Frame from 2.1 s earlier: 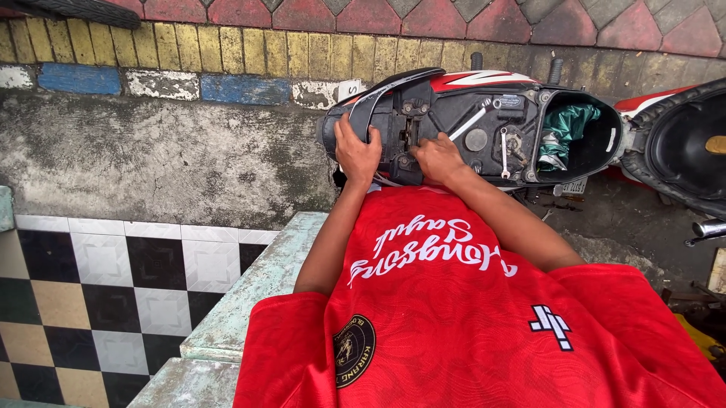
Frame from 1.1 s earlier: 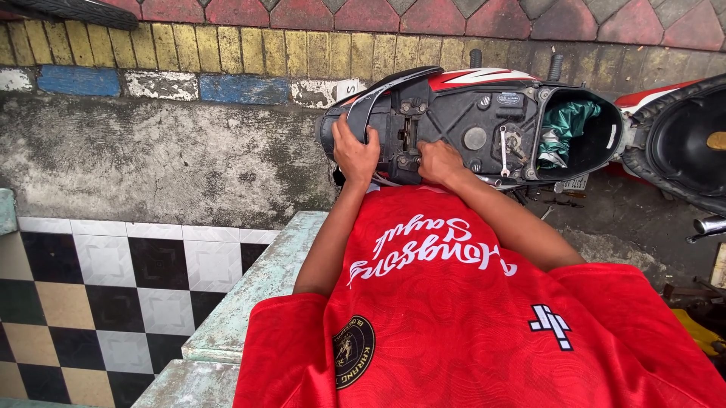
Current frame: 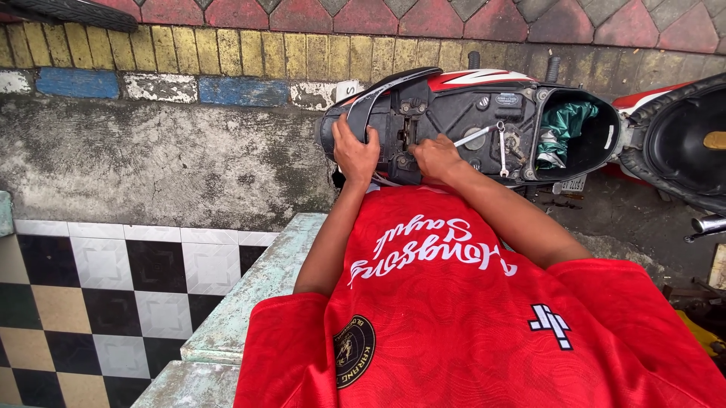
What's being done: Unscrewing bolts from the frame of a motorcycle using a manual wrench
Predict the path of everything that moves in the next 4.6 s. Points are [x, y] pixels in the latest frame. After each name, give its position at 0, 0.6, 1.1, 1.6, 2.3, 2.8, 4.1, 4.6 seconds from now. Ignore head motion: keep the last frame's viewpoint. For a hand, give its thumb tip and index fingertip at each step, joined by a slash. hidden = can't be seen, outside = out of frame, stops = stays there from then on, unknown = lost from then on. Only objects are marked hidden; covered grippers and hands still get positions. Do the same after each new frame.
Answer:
long silver offset ring wrench: [458, 143] [450, 130] [438, 116] [471, 151] [462, 152] [454, 161] [465, 160] [469, 160]
right hand: [426, 160]/[414, 151] [415, 155]/[412, 156] [412, 160]/[411, 160] [427, 156]/[429, 152] [439, 146]/[438, 146] [435, 155]/[434, 140] [422, 167]/[421, 162] [425, 164]/[422, 153]

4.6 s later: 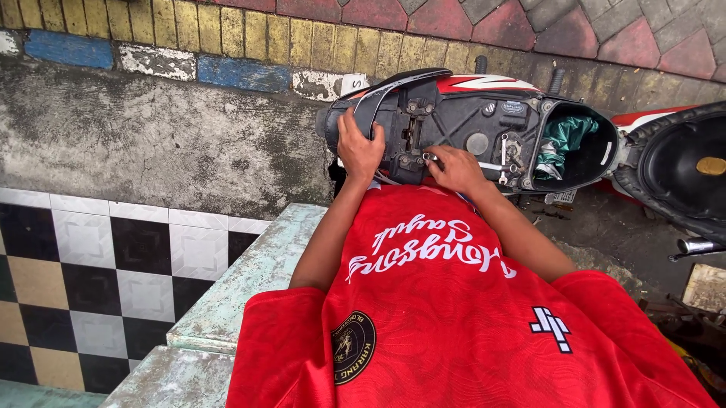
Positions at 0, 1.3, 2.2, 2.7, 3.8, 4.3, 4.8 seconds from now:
long silver offset ring wrench: [474, 163] [460, 169] [460, 170] [460, 169] [458, 170] [458, 171] [474, 169]
right hand: [430, 164]/[427, 153] [427, 169]/[429, 159] [426, 169]/[428, 158] [428, 168]/[430, 159] [428, 168]/[426, 159] [428, 169]/[426, 159] [451, 157]/[452, 147]

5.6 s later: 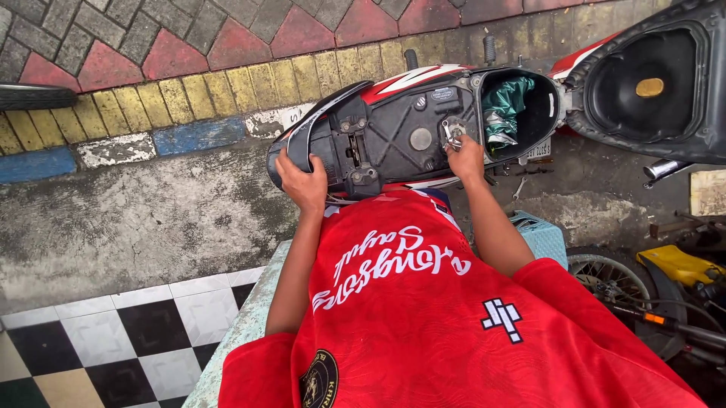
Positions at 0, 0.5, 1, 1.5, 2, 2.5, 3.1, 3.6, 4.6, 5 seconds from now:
long silver offset ring wrench: [463, 153] [465, 163] [460, 151] [414, 175] [376, 194] [368, 195] [370, 197] [372, 196] [373, 191] [379, 185]
right hand: [448, 147]/[455, 141] [460, 137]/[463, 137] [474, 110]/[456, 113] [415, 171]/[405, 174] [384, 201]/[378, 209] [373, 203]/[368, 212] [374, 202]/[368, 213] [376, 200]/[372, 211] [376, 204]/[380, 209] [386, 195]/[388, 196]

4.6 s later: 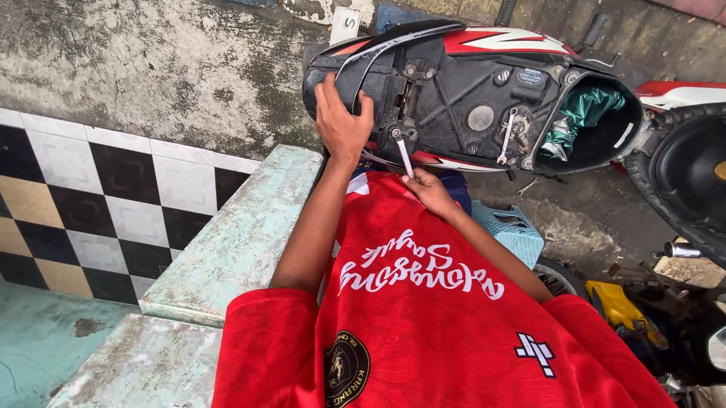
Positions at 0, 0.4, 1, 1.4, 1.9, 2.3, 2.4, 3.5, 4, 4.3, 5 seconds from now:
long silver offset ring wrench: [407, 163] [416, 159] [435, 119] [462, 117] [437, 160] [401, 182] [400, 186] [437, 110] [405, 80] [450, 152] [416, 169]
left hand: [360, 95]/[335, 73] [356, 96]/[330, 75] [357, 96]/[331, 76] [358, 95]/[332, 73] [355, 98]/[330, 76] [353, 99]/[327, 76] [352, 97]/[326, 75] [345, 93]/[314, 75] [348, 94]/[315, 75] [350, 96]/[321, 77] [358, 98]/[330, 78]
right hand: [405, 179]/[406, 186] [421, 174]/[421, 175] [429, 125]/[447, 116] [411, 139]/[421, 138] [436, 128]/[427, 142] [396, 145]/[387, 155] [394, 151]/[386, 161] [388, 133]/[398, 132] [388, 126]/[395, 126] [402, 139]/[401, 126] [395, 142]/[398, 135]

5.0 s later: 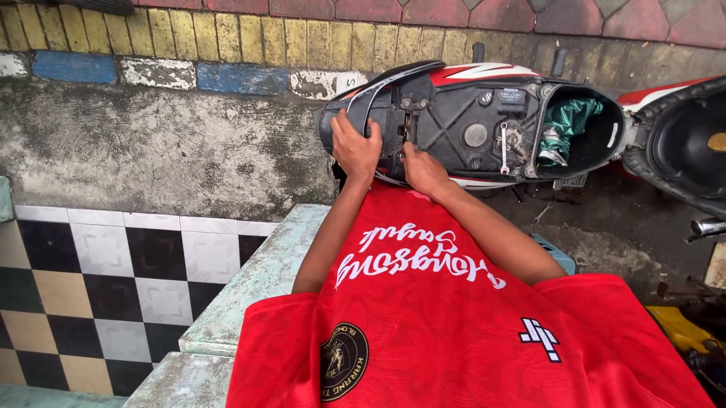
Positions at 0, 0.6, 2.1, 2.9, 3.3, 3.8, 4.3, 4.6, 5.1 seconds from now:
long silver offset ring wrench: [427, 181] [452, 171] [453, 187] [423, 170] [426, 173] [451, 132] [425, 171] [450, 169] [452, 155]
left hand: [369, 123]/[345, 109] [380, 142]/[377, 116] [397, 167]/[396, 162] [385, 146]/[395, 135] stops
right hand: [405, 160]/[407, 155] [430, 153]/[429, 143] [421, 182]/[423, 171] [405, 157]/[412, 153] [407, 157]/[412, 154] [409, 158]/[409, 153] stops

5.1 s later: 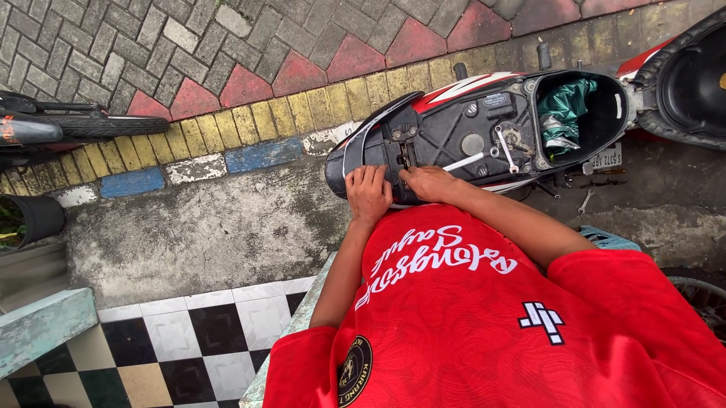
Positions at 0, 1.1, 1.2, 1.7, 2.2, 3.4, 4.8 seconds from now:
long silver offset ring wrench: [451, 167] [458, 174] [457, 173] [454, 170] [445, 150] [437, 152] [448, 181]
left hand: [381, 176]/[386, 167] [382, 177]/[387, 166] [382, 176]/[387, 167] [381, 177]/[385, 167] [381, 177]/[386, 168] [378, 176]/[379, 168] [357, 171]/[329, 172]

